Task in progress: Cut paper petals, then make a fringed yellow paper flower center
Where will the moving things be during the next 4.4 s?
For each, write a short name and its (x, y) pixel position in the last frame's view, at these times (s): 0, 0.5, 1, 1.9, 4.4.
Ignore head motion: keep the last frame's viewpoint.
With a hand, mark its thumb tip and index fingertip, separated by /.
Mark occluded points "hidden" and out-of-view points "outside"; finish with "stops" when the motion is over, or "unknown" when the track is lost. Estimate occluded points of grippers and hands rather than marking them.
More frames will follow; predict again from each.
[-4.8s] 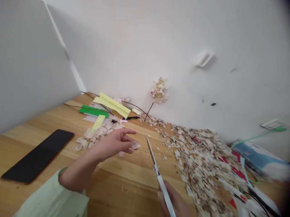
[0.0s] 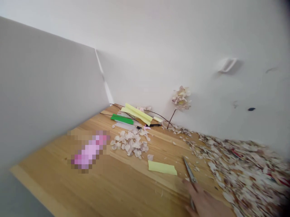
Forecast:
grey-handled scissors: (192, 179) (197, 176) (203, 174) stops
small yellow paper strip: (163, 168) (163, 168) (169, 172) (182, 181) hidden
right hand: (195, 202)/(182, 182) (204, 197)/(196, 180) (164, 172)/(155, 163) (180, 176)/(177, 168) unknown

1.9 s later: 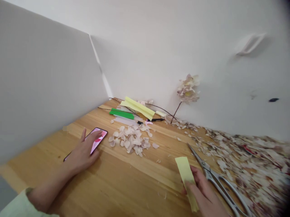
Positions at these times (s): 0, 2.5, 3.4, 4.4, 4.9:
small yellow paper strip: (187, 181) hidden (162, 189) (163, 182) (163, 184)
left hand: (97, 149)/(104, 132) (152, 156)/(154, 155) (150, 181)/(156, 174) (167, 184)/(163, 176) (169, 181)/(168, 184)

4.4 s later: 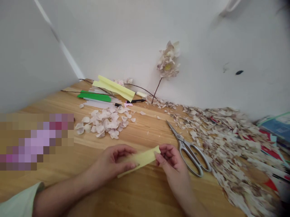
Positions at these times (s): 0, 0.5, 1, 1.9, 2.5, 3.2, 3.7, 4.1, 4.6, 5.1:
small yellow paper strip: (140, 160) (138, 164) (141, 164) (136, 170) (135, 172) (134, 178) (132, 183) (135, 176) (139, 168) (139, 162)
left hand: (139, 164)/(136, 156) (140, 161)/(140, 163) (139, 166)/(138, 151) (142, 163)/(138, 169) (143, 168)/(135, 172) (142, 164)/(137, 170) (143, 167)/(138, 171) (139, 154)/(138, 163) (141, 160)/(138, 160) (144, 161)/(140, 160)
right hand: (156, 151)/(158, 150) (137, 176)/(143, 147) (143, 168)/(142, 160) (136, 170)/(145, 158) (137, 174)/(145, 159) (136, 180)/(142, 164) (133, 184)/(138, 159) (136, 179)/(141, 156) (139, 171)/(145, 153) (138, 163)/(146, 152)

